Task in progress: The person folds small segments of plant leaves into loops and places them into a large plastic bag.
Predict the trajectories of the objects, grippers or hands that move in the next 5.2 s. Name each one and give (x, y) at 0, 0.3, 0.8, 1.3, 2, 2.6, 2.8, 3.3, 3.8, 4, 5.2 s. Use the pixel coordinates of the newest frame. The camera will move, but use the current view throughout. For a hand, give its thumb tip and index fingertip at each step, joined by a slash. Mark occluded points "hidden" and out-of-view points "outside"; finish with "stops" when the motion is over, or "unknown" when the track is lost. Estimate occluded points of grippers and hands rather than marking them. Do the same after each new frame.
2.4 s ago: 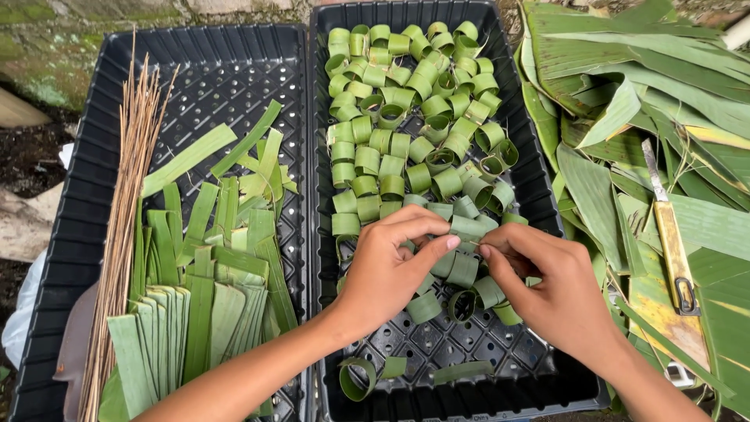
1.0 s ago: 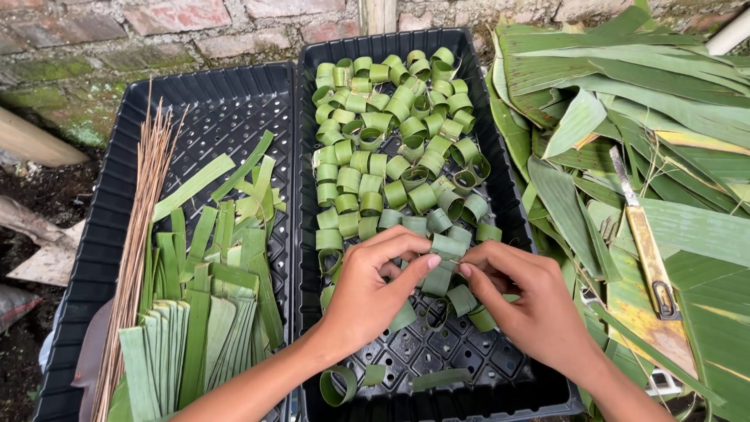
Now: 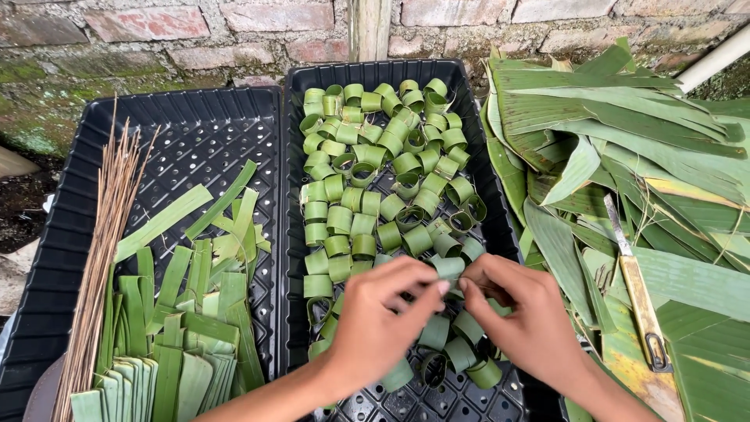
pale green leaf loop: (448, 270) (441, 279) (431, 271) (430, 306) (363, 310) hidden hidden hidden hidden hidden hidden
narrow green leaf strip: hidden hidden hidden hidden hidden hidden hidden hidden (197, 359) (246, 311) (427, 273)
left hand: (444, 290)/(451, 289) (429, 275)/(438, 283) (421, 278)/(427, 281) (429, 319)/(432, 303) (316, 304)/(325, 275) (207, 415)/(186, 351) (211, 416)/(188, 354) (207, 415)/(201, 376) (194, 400)/(200, 369) (210, 337)/(221, 330) (418, 281)/(430, 286)
right hand: (461, 282)/(471, 301) (475, 292)/(464, 297) (585, 339)/(553, 305) (532, 286)/(549, 291) (544, 279)/(548, 259) (246, 363)/(243, 339) (232, 373)/(219, 340) (226, 360)/(221, 360) (228, 316)/(225, 318) (309, 286)/(306, 287) (434, 288)/(435, 283)

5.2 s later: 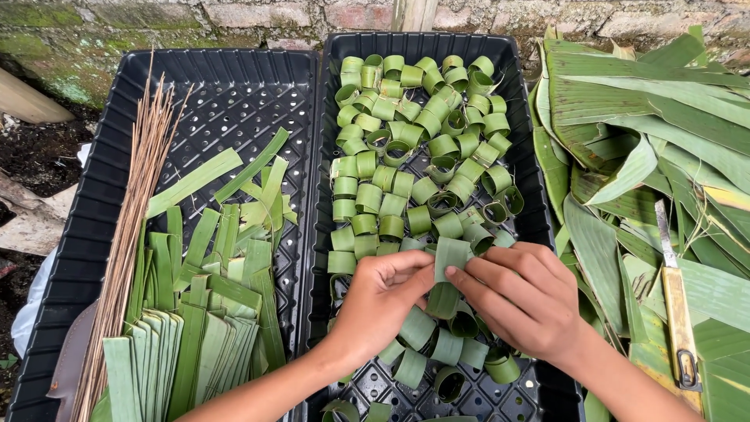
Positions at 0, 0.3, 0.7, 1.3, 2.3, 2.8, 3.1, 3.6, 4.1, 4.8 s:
narrow green leaf strip: (450, 264) (450, 262) (452, 271) (438, 276) (461, 261) (453, 257) (451, 255) (455, 282) (475, 293) (547, 278)
left hand: (438, 270)/(451, 276) (440, 278)/(451, 263) (440, 281)/(452, 273) (428, 268)/(446, 255) (448, 280)/(455, 263) (442, 276)/(446, 261) (446, 274)/(446, 264) (449, 288)/(449, 289) (472, 295)/(470, 296) (545, 282)/(538, 290)
right hand: (457, 280)/(458, 275) (463, 281)/(460, 274) (458, 279)/(457, 239) (436, 297)/(437, 272) (466, 272)/(461, 279) (456, 264)/(460, 279) (457, 265)/(464, 267) (534, 339)/(524, 342) (630, 318)/(629, 310) (587, 295)/(596, 306)

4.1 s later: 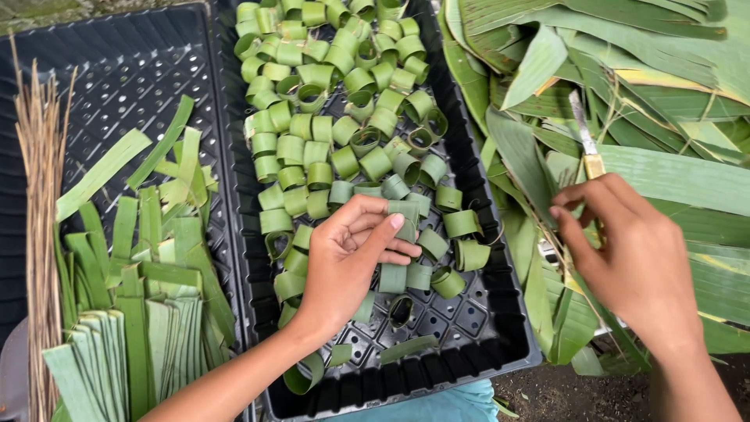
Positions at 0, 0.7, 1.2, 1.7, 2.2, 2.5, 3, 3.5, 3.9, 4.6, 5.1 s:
narrow green leaf strip: (402, 220) (477, 192) (473, 182) (440, 184) (422, 184) (418, 188) (406, 198) (394, 215) (393, 220) (401, 208) (391, 212)
short thin wooden pin: hidden hidden (525, 189) (454, 198) (437, 200) (430, 202) (417, 206) (403, 219) (401, 224) hidden hidden
left hand: (398, 222)/(399, 225) (473, 197)/(468, 207) (468, 188)/(467, 191) (436, 191)/(434, 192) (418, 197)/(417, 184) (416, 208)/(411, 199) (395, 204)/(398, 205) (384, 206)/(392, 218) (383, 211)/(392, 223) (394, 220)/(401, 221) (388, 224)/(399, 215)
right hand: (557, 214)/(557, 208) (524, 204)/(533, 214) (541, 207)/(537, 207) (474, 211)/(461, 208) (454, 205)/(441, 211) (447, 209)/(445, 223) (429, 208)/(434, 223) (416, 222)/(418, 235) (418, 224)/(422, 242) (417, 218)/(421, 226) (410, 223)/(417, 234)

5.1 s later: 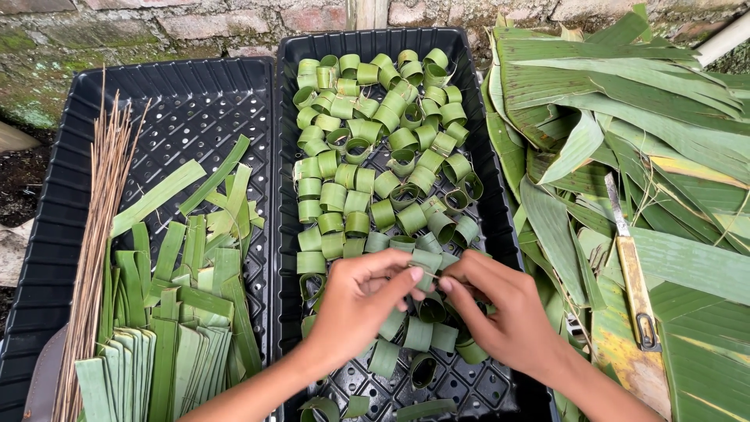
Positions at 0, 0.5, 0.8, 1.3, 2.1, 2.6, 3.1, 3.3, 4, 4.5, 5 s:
narrow green leaf strip: (424, 268) (397, 254) (399, 254) (395, 250) hidden hidden hidden hidden hidden hidden hidden
wide green leaf strip: (162, 367) (162, 367) (162, 367) (162, 367) (162, 367) (162, 367) (162, 367) (162, 367) (162, 367) (146, 341) (224, 288)
left hand: (420, 279)/(431, 271) (389, 267)/(391, 251) (387, 283)/(390, 250) (373, 282)/(390, 256) outside/(121, 413) (174, 417)/(164, 374) (190, 412)/(170, 365) (190, 412)/(170, 365) (183, 408)/(174, 366) (164, 375)/(155, 330) (212, 301)/(231, 292)
right hand: (443, 283)/(448, 293) (447, 277)/(443, 275) (443, 273)/(447, 274) (443, 295)/(443, 285) (346, 306)/(347, 285) (202, 324)/(197, 308) (191, 329)/(169, 310) (197, 335)/(179, 313) (189, 315)/(181, 318) (161, 288)/(163, 291) (258, 268)/(283, 274)

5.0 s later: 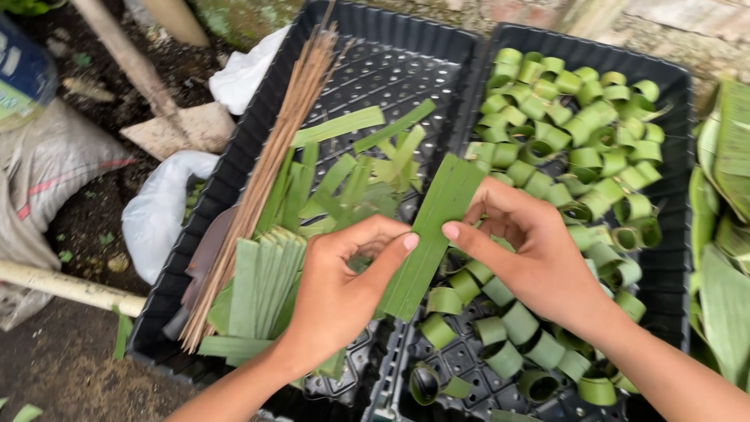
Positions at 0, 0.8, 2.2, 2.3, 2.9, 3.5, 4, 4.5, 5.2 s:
wide green leaf strip: (431, 237) (685, 301) outside (734, 326) (620, 288) (599, 272) (594, 275) (609, 290) (566, 265)
left hand: (413, 244)/(424, 243) (665, 287)/(662, 293) (724, 327)/(720, 344) (699, 315)/(703, 333) (596, 288)/(599, 280) (569, 258)/(599, 259) (568, 266)/(592, 257) (589, 293)/(605, 300) (556, 273)/(554, 269)
right hand: (451, 230)/(469, 245) (659, 293)/(652, 283) outside outside/(743, 276) (655, 295)/(656, 250) (603, 303)/(611, 274) (584, 317)/(627, 294) (604, 299)/(620, 306) (593, 306)/(594, 298)

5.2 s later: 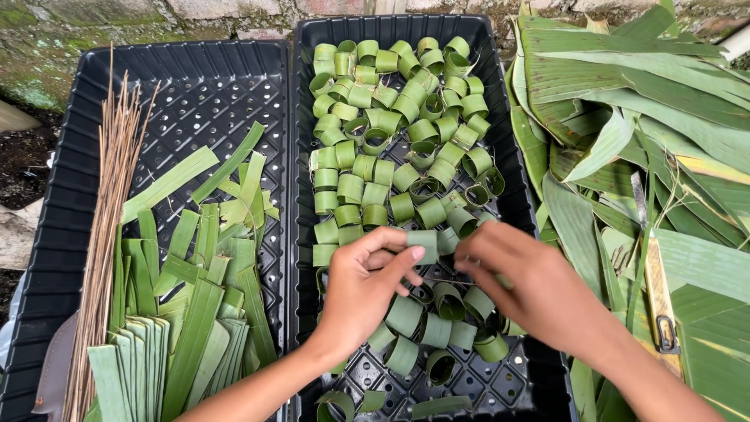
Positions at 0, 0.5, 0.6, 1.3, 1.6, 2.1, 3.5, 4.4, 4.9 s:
wide green leaf strip: (422, 246) (407, 229) (405, 229) (419, 235) (426, 244) (423, 246) (432, 245) (419, 249) (403, 262)
short thin wooden pin: (452, 280) (438, 269) (444, 262) (439, 257) (436, 255) (432, 251) hidden (447, 278) (448, 275)
left hand: (420, 254)/(419, 250) (405, 238)/(409, 228) (405, 237)/(409, 227) (413, 249)/(413, 240) (413, 260)/(413, 264) (411, 245)/(419, 241) (433, 275)/(445, 273) (414, 277)/(415, 263) unknown
right hand: (461, 273)/(460, 265) (467, 278)/(461, 281) (460, 269)/(447, 265) (444, 251)/(435, 256) (439, 264)/(447, 283) (445, 255)/(437, 256) (456, 261)/(462, 276) (463, 287)/(467, 279) (482, 288)/(480, 283)

